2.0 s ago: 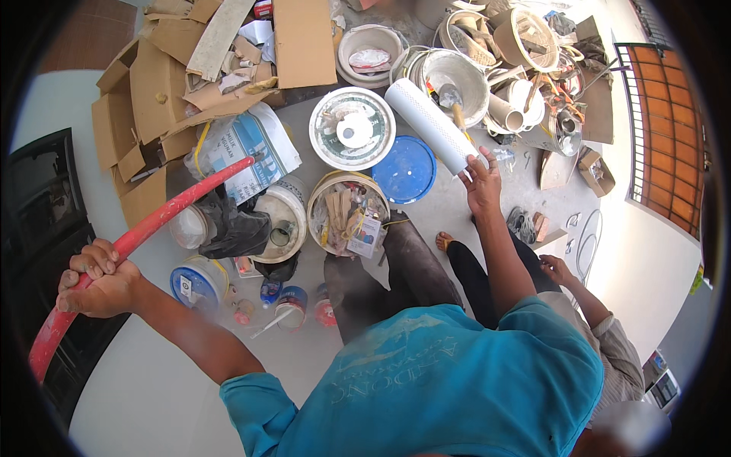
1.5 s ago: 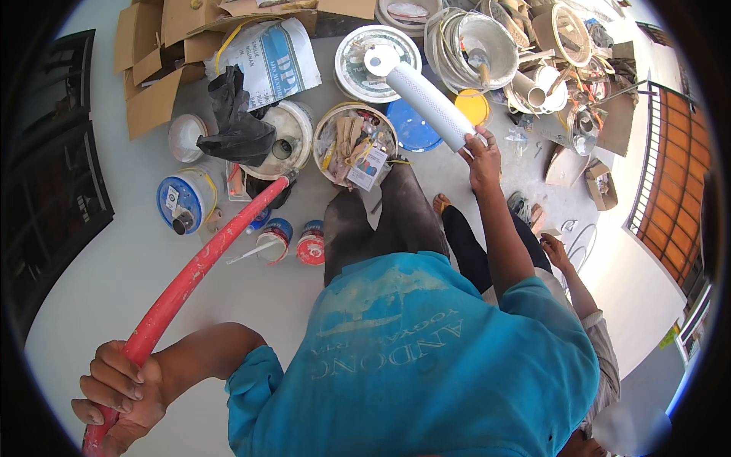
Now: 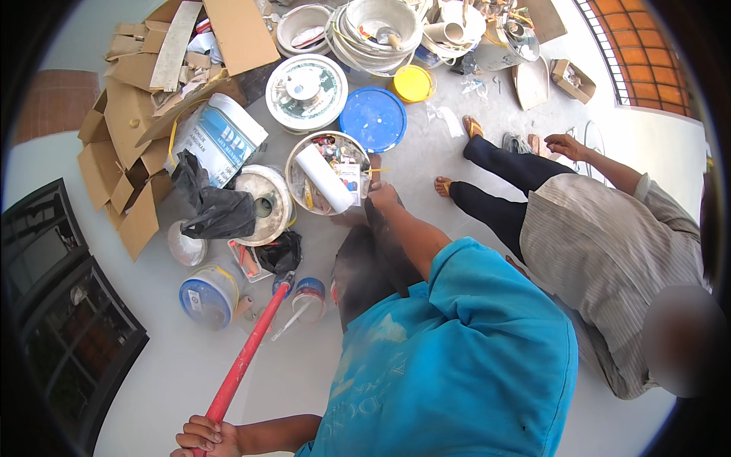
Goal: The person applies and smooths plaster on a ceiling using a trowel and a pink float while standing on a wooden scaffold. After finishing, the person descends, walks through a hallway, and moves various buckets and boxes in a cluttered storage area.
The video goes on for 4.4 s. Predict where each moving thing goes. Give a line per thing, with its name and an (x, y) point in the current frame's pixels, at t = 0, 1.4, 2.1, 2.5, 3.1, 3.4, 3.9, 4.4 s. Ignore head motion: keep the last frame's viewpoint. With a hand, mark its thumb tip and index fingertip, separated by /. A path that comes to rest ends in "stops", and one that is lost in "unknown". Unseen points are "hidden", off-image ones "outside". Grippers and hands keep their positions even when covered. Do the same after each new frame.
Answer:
long red pole: (238, 368) (256, 313) (502, 9) outside outside outside outside outside
left hand: outside/(189, 456) (149, 446)/(159, 412) outside outside (505, 17)/(502, 25) (500, 62)/(499, 71) (447, 74)/(445, 82) (367, 53)/(358, 73)
right hand: (370, 194)/(374, 187) (455, 176)/(457, 178) (517, 94)/(517, 74) (538, 68)/(535, 67) (551, 13)/(553, 21) outside outside (403, 29)/(407, 22)

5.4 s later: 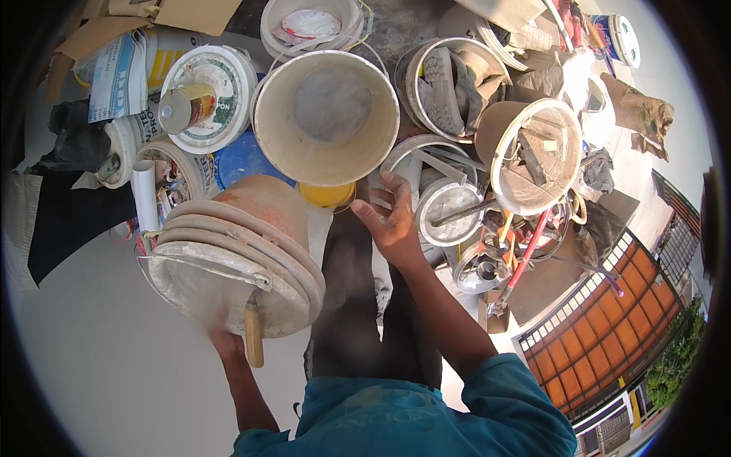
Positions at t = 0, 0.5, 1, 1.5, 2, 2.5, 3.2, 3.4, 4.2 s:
stack of small pails with trowel: (234, 260) (261, 298) (284, 294) (267, 219) (258, 207) (297, 161) (351, 98) (349, 96) (338, 109)
stack of large white paint buckets: (327, 119) (332, 115) (343, 110) (369, 116) (533, 144) hidden hidden hidden (625, 387)
left hand: (225, 310)/(213, 296) (270, 336)/(268, 330) (294, 331)/(291, 327) (277, 259)/(273, 257) (272, 243)/(269, 242) (294, 212)/(287, 210) (336, 134)/(323, 138) (331, 130)/(315, 135) (386, 381)/(354, 298)
right hand: (356, 205)/(384, 179) (391, 136)/(383, 125) (407, 145)/(397, 123) (498, 218)/(484, 173) (616, 345)/(605, 300) unknown

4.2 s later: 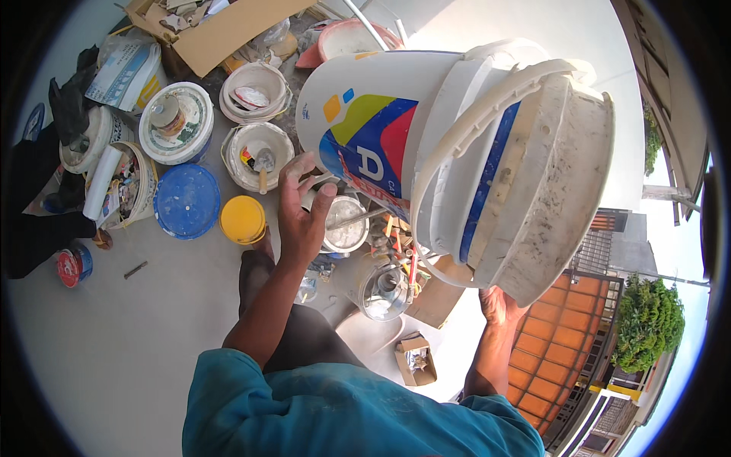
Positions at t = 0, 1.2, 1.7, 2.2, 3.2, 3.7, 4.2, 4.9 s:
stack of large white paint buckets: (457, 166) (517, 415) (489, 422) (469, 438) (483, 431) (497, 416) (495, 389) (478, 367)
left hand: (333, 190)/(313, 161) (474, 393)/(491, 343) (480, 412)/(488, 394) (461, 421)/(464, 409) (477, 433)/(477, 418) (486, 406)/(479, 400) (489, 385)/(485, 379) (448, 403)/(442, 402)
right hand: (530, 270)/(511, 245) (514, 449)/(515, 426) outside (465, 437)/(458, 437) (482, 440)/(477, 440) (487, 433)/(495, 430) (493, 397)/(491, 395) (479, 366)/(477, 366)

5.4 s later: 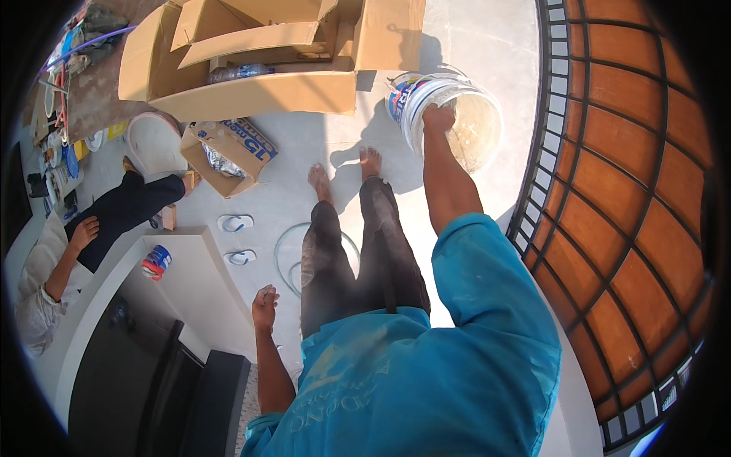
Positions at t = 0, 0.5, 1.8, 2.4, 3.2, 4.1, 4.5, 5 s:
stack of large white paint buckets: (448, 118) (425, 103) stops
left hand: (273, 292)/(271, 287) (290, 302)/(289, 298) (290, 324)/(294, 319) (225, 327)/(228, 324) (187, 304)/(192, 304) (185, 306)/(189, 302) (165, 298)/(168, 293) (183, 307)/(187, 303)
right hand: (432, 103)/(439, 109) (413, 106)/(417, 104) (282, 201)/(290, 190) (201, 196)/(199, 188) (182, 216)/(186, 208) (182, 233)/(185, 226) (203, 231)/(206, 225) (187, 195)/(195, 187)

